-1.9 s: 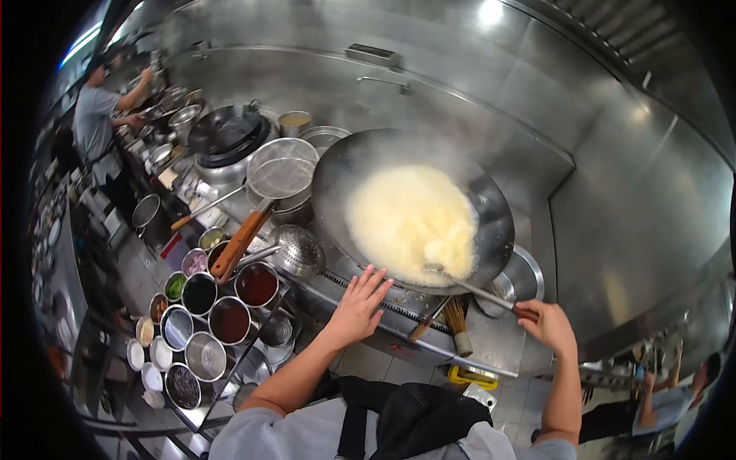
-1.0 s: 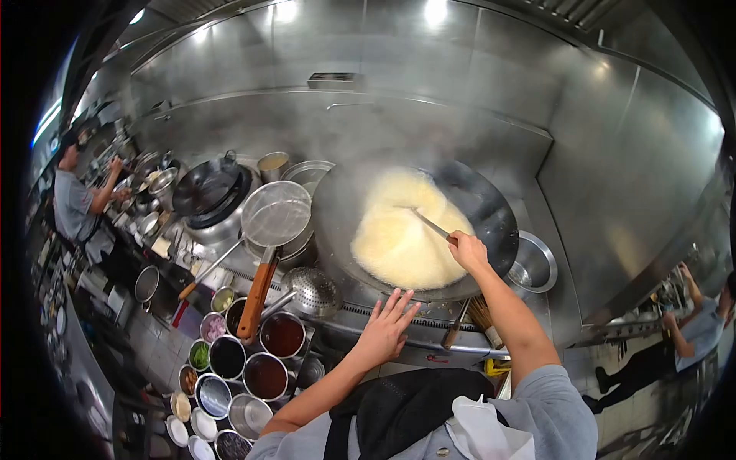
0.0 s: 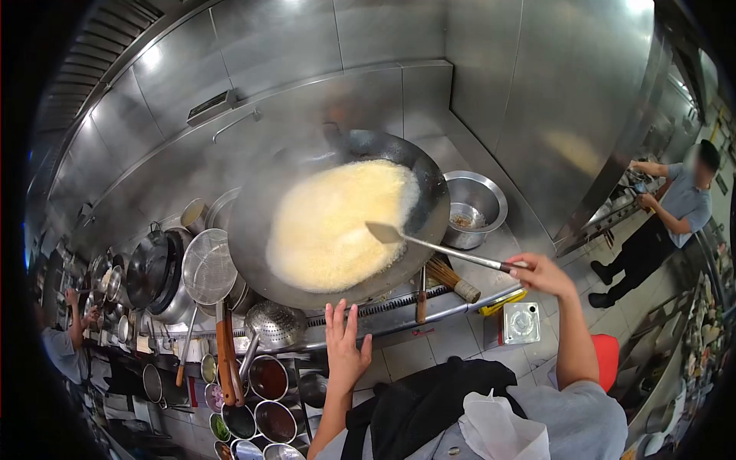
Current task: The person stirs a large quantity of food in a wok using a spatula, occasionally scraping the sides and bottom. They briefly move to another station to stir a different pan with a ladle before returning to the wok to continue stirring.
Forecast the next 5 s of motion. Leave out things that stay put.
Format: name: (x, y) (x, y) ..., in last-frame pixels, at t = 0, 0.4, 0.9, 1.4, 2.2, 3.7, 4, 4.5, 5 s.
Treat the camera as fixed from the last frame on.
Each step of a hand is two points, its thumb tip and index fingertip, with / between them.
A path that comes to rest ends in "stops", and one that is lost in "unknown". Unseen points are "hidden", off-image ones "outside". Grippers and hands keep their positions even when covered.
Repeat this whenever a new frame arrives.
long metal spatula: (446, 250) (444, 248) (455, 253) (460, 251) (458, 248) (454, 247) (449, 247) (463, 209) (475, 215)
left hand: (367, 335)/(356, 305) (368, 328)/(354, 300) (383, 325)/(366, 300) (376, 324)/(357, 300) (380, 326)/(361, 300) (392, 327)/(364, 300) (386, 327)/(360, 301) (368, 329)/(357, 298) (363, 330)/(352, 300)
right hand: (510, 270)/(506, 261) (486, 303)/(482, 298) (485, 306)/(481, 301) (490, 298)/(488, 293) (488, 298)/(490, 294) (487, 294)/(490, 287) (486, 293)/(488, 283) (490, 269)/(485, 266) (496, 264)/(497, 256)

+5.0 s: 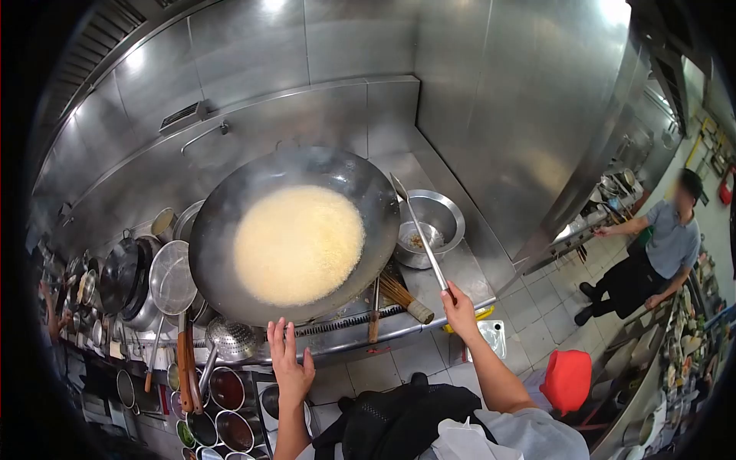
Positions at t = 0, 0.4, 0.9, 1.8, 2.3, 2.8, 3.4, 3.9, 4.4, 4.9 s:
long metal spatula: (423, 238) (422, 242) (435, 249) (420, 219) (394, 267) (411, 273) (448, 263) (352, 269) (310, 232) (368, 261)
left hand: (302, 349)/(289, 321) (301, 350)/(288, 320) (300, 351)/(288, 323) (302, 349)/(289, 323) (332, 379)/(329, 368) (404, 366)/(404, 356) (432, 348)/(430, 337) (356, 370)/(355, 360) (315, 371)/(312, 362) (316, 362)/(309, 343)
right hand: (443, 288)/(446, 279) (443, 298)/(449, 286) (451, 294)/(458, 282) (447, 272)/(455, 256) (429, 326)/(430, 322) (451, 321)/(449, 306) (487, 277)/(479, 265) (377, 278)/(377, 272) (331, 250)/(331, 248) (405, 273)/(400, 268)

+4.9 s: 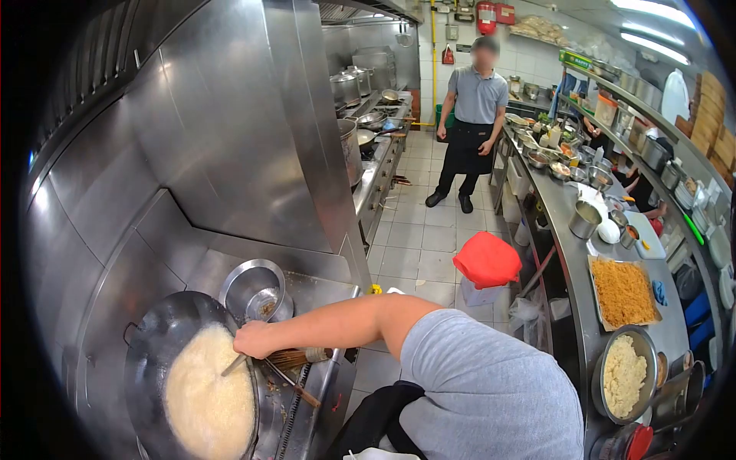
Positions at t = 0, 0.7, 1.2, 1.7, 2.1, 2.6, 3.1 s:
long metal spatula: (232, 366) (222, 416) (207, 372) (247, 390) (208, 422) (195, 392) (241, 398)
left hand: (290, 459)/(268, 454) (286, 455)/(255, 457) (284, 448)/(247, 455) stops
right hand: (260, 347)/(254, 348) (241, 399)/(235, 398) (228, 364)/(227, 362) (268, 365)/(260, 366) (229, 411)/(225, 411) (217, 387)/(217, 386) (273, 378)/(262, 372)

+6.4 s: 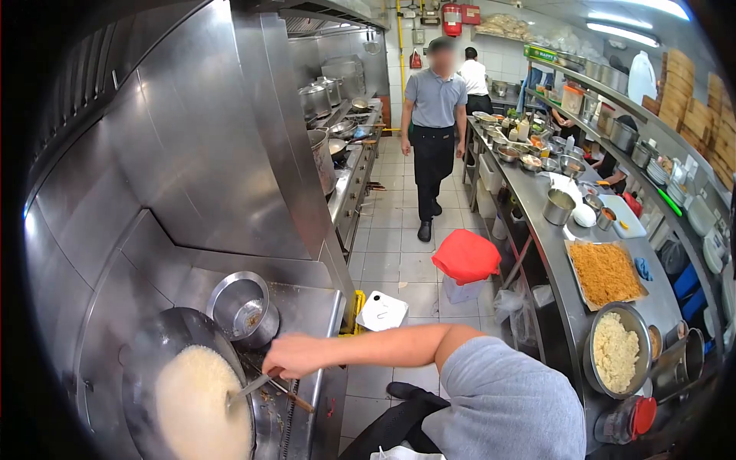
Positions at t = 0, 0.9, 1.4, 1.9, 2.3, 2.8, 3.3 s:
long metal spatula: (252, 386) (176, 404) (206, 388) (228, 396) (200, 426) (191, 397) (227, 381)
left hand: outside/(255, 459) outside/(245, 458) (268, 456)/(240, 455) (269, 454)/(235, 459) (265, 459)/(244, 459) outside outside
right hand: (285, 372)/(274, 369) (196, 396)/(193, 394) (222, 371)/(219, 372) (247, 367)/(237, 368) (216, 410)/(213, 409) (208, 386)/(207, 385) (251, 361)/(244, 361)

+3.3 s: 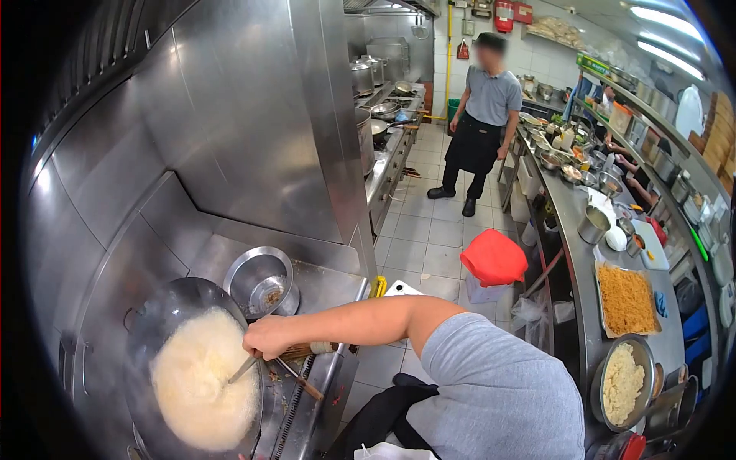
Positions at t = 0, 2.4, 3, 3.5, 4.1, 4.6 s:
long metal spatula: (241, 369) (274, 355) (201, 403) (183, 380) (230, 396) (240, 362)
left hand: outside (267, 439)/(254, 440) (256, 458)/(243, 452) (253, 457)/(243, 451) (251, 454)/(244, 449) outside
right hand: (270, 351)/(262, 350) (306, 338)/(300, 333) (217, 391)/(212, 386) (205, 373)/(200, 366) (258, 371)/(247, 366) (264, 327)/(250, 325)

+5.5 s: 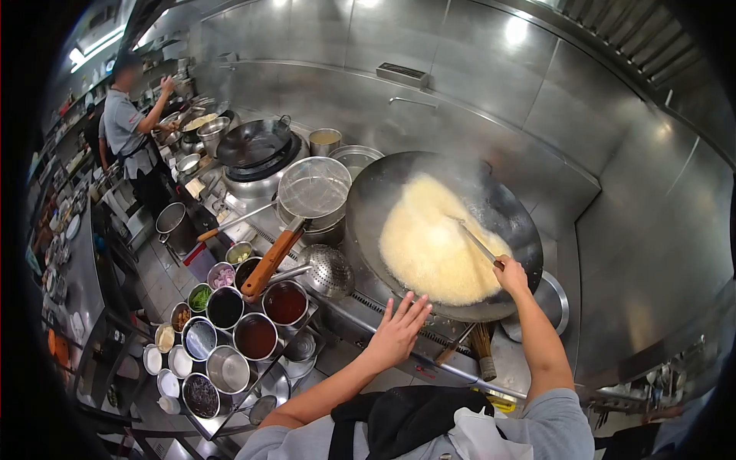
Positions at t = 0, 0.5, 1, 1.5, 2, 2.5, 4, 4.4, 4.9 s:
long metal spatula: (478, 244) (504, 294) (488, 312) (444, 238) (476, 262) (469, 308) (480, 256) (497, 299) (491, 311)
right hand: (496, 266)/(498, 256) (536, 323)/(536, 310) (526, 342)/(525, 327) (453, 259)/(456, 250) (491, 286)/(494, 277) (504, 348)/(504, 332) (498, 274)/(498, 267) (529, 330)/(531, 318) (532, 339)/(531, 325)

